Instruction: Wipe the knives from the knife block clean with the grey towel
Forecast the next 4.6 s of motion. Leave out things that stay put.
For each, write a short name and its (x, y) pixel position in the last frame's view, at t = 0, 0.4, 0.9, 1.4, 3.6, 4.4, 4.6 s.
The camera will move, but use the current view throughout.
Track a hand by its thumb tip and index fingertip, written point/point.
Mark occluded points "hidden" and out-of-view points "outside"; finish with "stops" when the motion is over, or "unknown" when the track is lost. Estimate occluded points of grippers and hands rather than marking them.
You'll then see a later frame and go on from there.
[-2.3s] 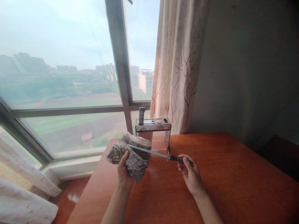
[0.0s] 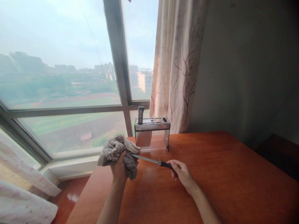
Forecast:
grey towel: (120, 155) (120, 155) (138, 157) (125, 155) (120, 155) (144, 168) (149, 170)
honing steel with black handle: (152, 161) (152, 160) (149, 161) (149, 161) (150, 161) (178, 158) (174, 161)
left hand: (128, 152)/(124, 151) (127, 151)/(125, 150) (141, 154)/(140, 149) (130, 151)/(129, 146) (128, 150)/(124, 148) unknown
right hand: (172, 162)/(166, 164) (169, 165)/(166, 163) (163, 171)/(160, 165) (167, 168)/(162, 166) (167, 171)/(162, 165) (203, 142)/(195, 147) (193, 135)/(186, 142)

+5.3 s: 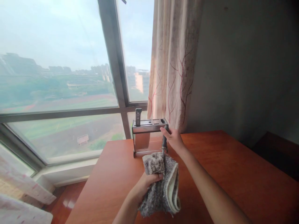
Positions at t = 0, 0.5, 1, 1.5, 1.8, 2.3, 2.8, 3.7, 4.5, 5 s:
grey towel: (160, 184) (158, 181) (157, 178) (156, 175) (156, 175) (160, 167) (164, 160) (163, 159) (176, 152) (175, 153)
honing steel with black handle: (164, 151) (158, 160) (157, 160) (155, 160) (156, 159) (164, 161) (166, 157) (161, 161) (164, 163) (159, 161)
left hand: (161, 177)/(163, 167) (158, 170)/(161, 165) unknown
right hand: (161, 130)/(165, 136) (156, 140)/(157, 142) (167, 137)/(162, 142) (167, 158)/(157, 160) (163, 167)/(156, 162) (167, 160)/(159, 160) (167, 159)/(164, 159) (172, 158)/(164, 156) (187, 152)/(182, 146) (193, 153)/(181, 151)

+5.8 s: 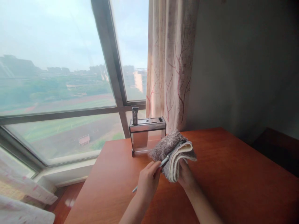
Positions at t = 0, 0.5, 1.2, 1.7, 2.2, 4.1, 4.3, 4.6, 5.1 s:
grey towel: (173, 154) (177, 154) (185, 153) (185, 152) (183, 151) hidden (190, 151) (187, 151) (185, 151)
honing steel with black handle: (162, 164) (161, 164) (166, 166) (165, 165) (162, 163) (166, 171) (164, 167) (162, 165) (160, 163)
left hand: (160, 168)/(163, 166) (160, 168)/(162, 166) (164, 170)/(164, 178) (163, 169)/(161, 178) (158, 167)/(158, 166) (164, 170)/(167, 178) (163, 168)/(166, 175) (162, 168)/(162, 174) (156, 166)/(158, 166)
right hand: (180, 158)/(175, 153) (178, 151)/(179, 146) (188, 150)/(185, 148) (189, 149)/(186, 145) (187, 147)/(184, 147) unknown

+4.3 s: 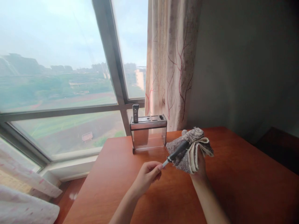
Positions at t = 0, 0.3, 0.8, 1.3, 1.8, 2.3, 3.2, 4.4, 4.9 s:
grey towel: (190, 149) (187, 150) (185, 149) (184, 151) (177, 153) (180, 152) (186, 151) stops
honing steel with black handle: (164, 165) (162, 163) (160, 161) (166, 166) (159, 163) (169, 170) (166, 162) (171, 163) (172, 159)
left hand: (162, 165)/(165, 172) (161, 165)/(161, 171) (156, 164)/(158, 164) (164, 167)/(166, 175) (161, 163)/(161, 167) (169, 172)/(168, 185) (161, 167)/(160, 162) (165, 166)/(166, 178) (164, 166)/(165, 176)
right hand: (198, 145)/(190, 143) (191, 148)/(188, 143) (189, 147)/(187, 143) (196, 151)/(185, 147) (181, 160)/(178, 153) unknown

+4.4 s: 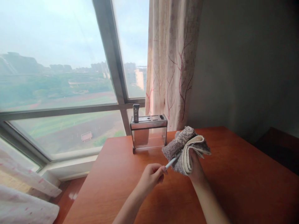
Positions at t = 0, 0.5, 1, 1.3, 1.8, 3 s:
honing steel with black handle: (171, 162) (172, 158) (174, 157) (172, 154) (170, 154) (176, 160)
left hand: (166, 166)/(167, 178) (165, 165)/(165, 175) (166, 165)/(167, 176) (163, 165)/(161, 170) (159, 165)/(159, 169) (166, 170)/(165, 177)

